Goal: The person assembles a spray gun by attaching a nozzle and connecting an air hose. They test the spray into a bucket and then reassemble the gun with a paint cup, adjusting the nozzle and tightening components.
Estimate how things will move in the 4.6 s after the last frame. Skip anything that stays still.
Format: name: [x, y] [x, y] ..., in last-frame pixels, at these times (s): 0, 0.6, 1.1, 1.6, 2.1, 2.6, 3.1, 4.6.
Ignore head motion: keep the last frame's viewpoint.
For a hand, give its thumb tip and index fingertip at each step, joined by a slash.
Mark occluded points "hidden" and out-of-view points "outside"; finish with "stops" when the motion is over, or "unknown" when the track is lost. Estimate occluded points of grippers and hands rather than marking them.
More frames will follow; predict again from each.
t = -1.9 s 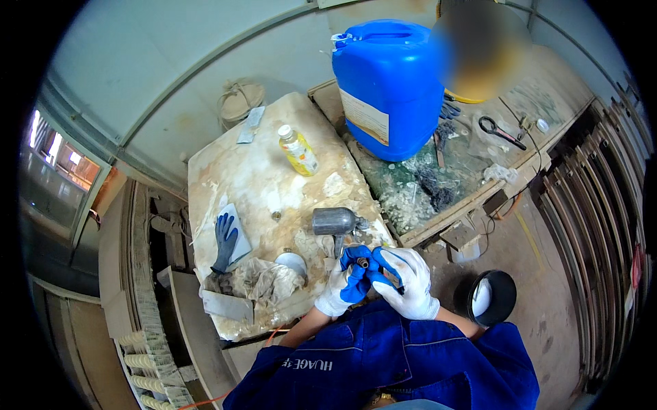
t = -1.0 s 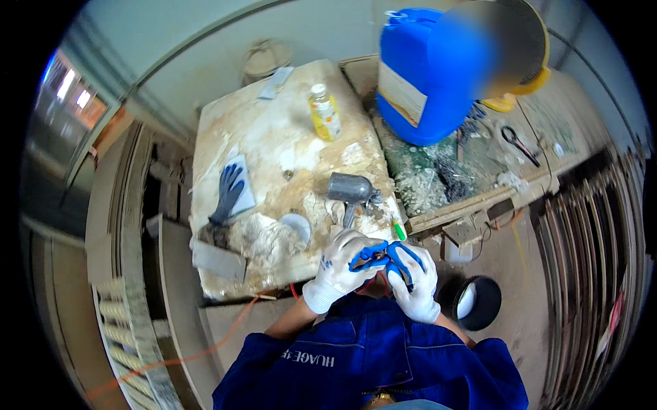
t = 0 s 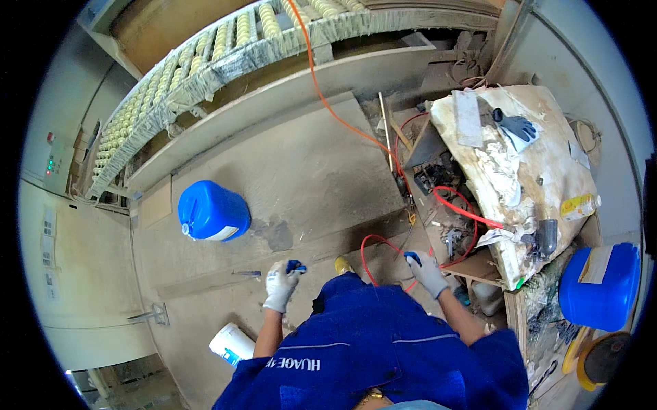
small metal spray nozzle: [300, 270] [259, 314] [286, 359] hidden hidden hidden hidden outside
orange air hose: [326, 105] [326, 105] [328, 86] [294, 132] [237, 206] [241, 191] [244, 199] [193, 215]
left hand: [300, 271]/[297, 266] [259, 314]/[258, 316] [286, 358]/[287, 358] [287, 309]/[287, 303] [236, 279]/[233, 264] [233, 313]/[237, 306] [217, 302]/[210, 301] [269, 409]/outside
right hand: [410, 259]/[411, 256] [376, 183]/[382, 184] [311, 28]/[313, 24] [285, 180]/[291, 183] [163, 211]/[183, 214] unknown

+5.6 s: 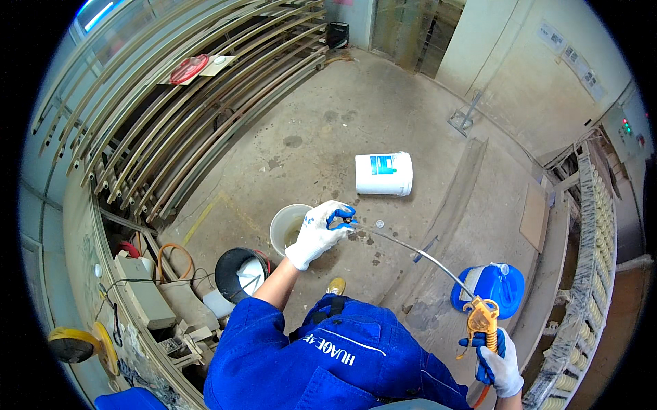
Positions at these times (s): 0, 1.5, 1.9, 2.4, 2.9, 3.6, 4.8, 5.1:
small metal spray nozzle: [346, 221] [347, 225] [346, 234] [343, 235] [353, 240] [350, 240] [352, 243] [353, 245]
yellow air blow gun with long metal tube: [483, 318] [477, 321] [450, 331] [474, 334] [482, 336] [482, 335] [480, 337] [477, 336]
orange air hose: [481, 397] [476, 399] [466, 387] [461, 373] [466, 377] [468, 383] stops
left hand: [348, 229]/[349, 215] [351, 233]/[354, 220] [343, 236]/[348, 230] [346, 241]/[350, 230] [355, 248]/[362, 235] [360, 248]/[363, 239] [357, 253]/[360, 243] [355, 253]/[359, 244]
right hand: [482, 350]/[481, 334] [476, 353]/[475, 337] [443, 350]/[444, 336] [468, 354]/[462, 346] [472, 354]/[467, 344] [473, 354]/[467, 345] [472, 356]/[466, 348] [468, 357]/[463, 350]

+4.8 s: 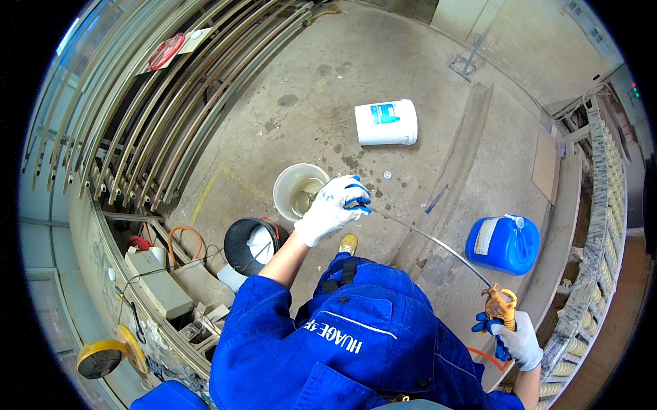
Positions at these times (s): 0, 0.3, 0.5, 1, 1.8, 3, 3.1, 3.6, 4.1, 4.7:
small metal spray nozzle: [356, 204] [357, 205] [365, 209] [374, 171] [362, 168] [347, 173] [347, 173] [345, 170] [347, 171] [433, 225]
yellow air blow gun with long metal tube: [500, 305] [497, 305] [494, 305] [492, 300] [479, 285] [470, 291] [470, 291] [471, 291] [493, 283] [486, 200]
orange air hose: [486, 356] [485, 359] [485, 351] [478, 350] [476, 355] [475, 354] [475, 354] [475, 352] [471, 334] [459, 310]
left hand: [363, 215]/[365, 203] [360, 215]/[365, 204] [363, 212]/[369, 202] [365, 173]/[375, 165] [357, 172]/[363, 164] [346, 176]/[352, 168] [346, 177]/[352, 169] [349, 178]/[350, 168] [359, 182]/[357, 167] [441, 248]/[442, 215]
right hand: [491, 327]/[485, 317] [488, 329]/[482, 320] [484, 327]/[486, 312] [478, 323]/[478, 303] [467, 308]/[466, 305] [459, 312]/[464, 299] [459, 312]/[464, 300] [461, 313]/[468, 295] [482, 296]/[478, 286] [482, 223]/[462, 214]

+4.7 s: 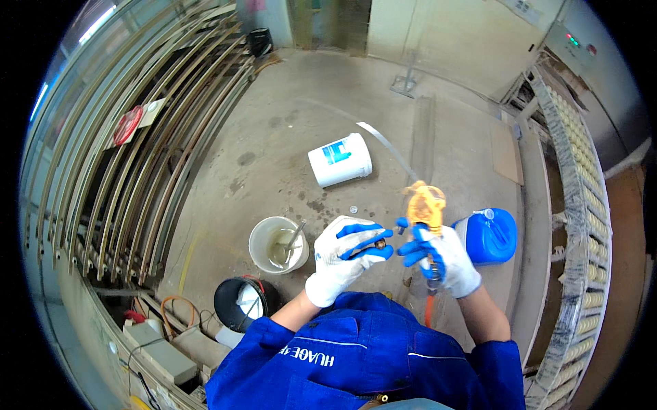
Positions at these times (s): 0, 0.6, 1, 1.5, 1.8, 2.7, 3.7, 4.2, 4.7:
small metal spray nozzle: [375, 244] [386, 257] [398, 258] [388, 226] [313, 84] hidden hidden hidden [551, 289]
yellow air blow gun with long metal tube: [425, 208] [396, 212] [393, 212] [402, 207] [406, 226] [470, 319] [452, 316] [453, 315] [511, 318]
orange air hose: [429, 312] [420, 317] [418, 320] [432, 314] [433, 309] hidden hidden hidden [447, 372]
left hand: [388, 262]/[381, 234] [399, 273]/[390, 244] [408, 274]/[395, 242] [387, 235]/[380, 204] [318, 90]/[308, 51] unknown
right hand: [424, 229]/[408, 227] [400, 242]/[388, 244] [398, 260]/[393, 250] [403, 230]/[393, 244] [407, 239]/[400, 246] [462, 327]/[453, 323] [444, 326]/[438, 320] [444, 326]/[438, 321] [497, 324]/[494, 318]

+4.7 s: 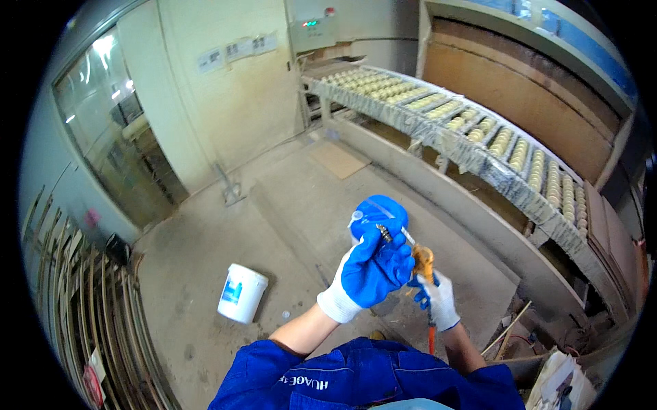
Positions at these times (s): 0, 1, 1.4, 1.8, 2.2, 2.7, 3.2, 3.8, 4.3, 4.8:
small metal spray nozzle: [384, 234] [360, 286] [363, 289] [348, 293] [298, 309] [292, 319] [275, 329] [225, 370] [223, 368] [234, 364]
yellow air blow gun with long metal tube: [423, 261] [341, 255] [341, 258] [319, 269] [301, 301] [311, 312] [304, 318] [337, 299] [363, 295] [362, 300]
orange air hose: [432, 340] [409, 321] [401, 320] [382, 327] [380, 338] [386, 336] [382, 337] [403, 321] [408, 324] [390, 329]
left hand: [367, 233]/[391, 225] [347, 289]/[371, 282] [350, 293]/[374, 287] [334, 300]/[355, 288] [290, 318]/[309, 299] [282, 328]/[299, 308] [265, 340]/[274, 319] [225, 377]/[221, 360] [231, 372]/[215, 366] [240, 366]/[228, 360]
right hand: [417, 278]/[414, 277] [352, 271]/[342, 271] [352, 277]/[344, 274] [328, 282]/[327, 284] [312, 301]/[311, 307] [329, 299]/[314, 307] [326, 313]/[316, 315] [353, 316]/[343, 307] [375, 313]/[364, 306] [373, 314]/[360, 307]

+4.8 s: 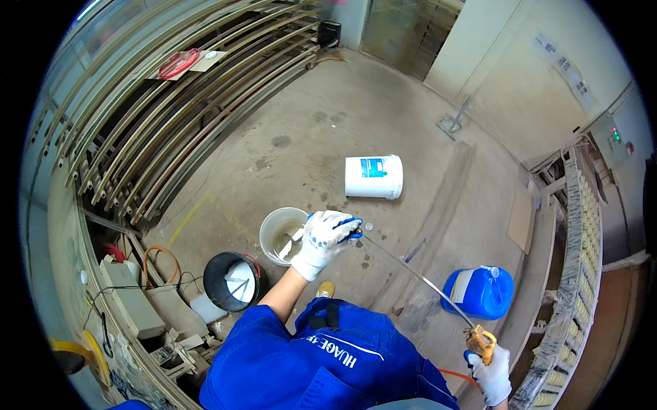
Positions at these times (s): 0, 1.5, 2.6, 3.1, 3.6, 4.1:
small metal spray nozzle: [354, 232] [360, 236] [358, 243] stops
yellow air blow gun with long metal tube: [480, 342] [483, 343] [483, 352] [482, 353] [485, 354] [489, 355]
orange air hose: [458, 375] [453, 365] [449, 366] [448, 367] [450, 368] [447, 362]
left hand: [353, 238]/[359, 225] [353, 246]/[363, 228] [358, 250]/[362, 235] stops
right hand: [469, 357]/[472, 342] [470, 358]/[476, 344] [472, 365]/[479, 349] [471, 366]/[478, 351] [473, 367]/[481, 353] [479, 368]/[486, 355]

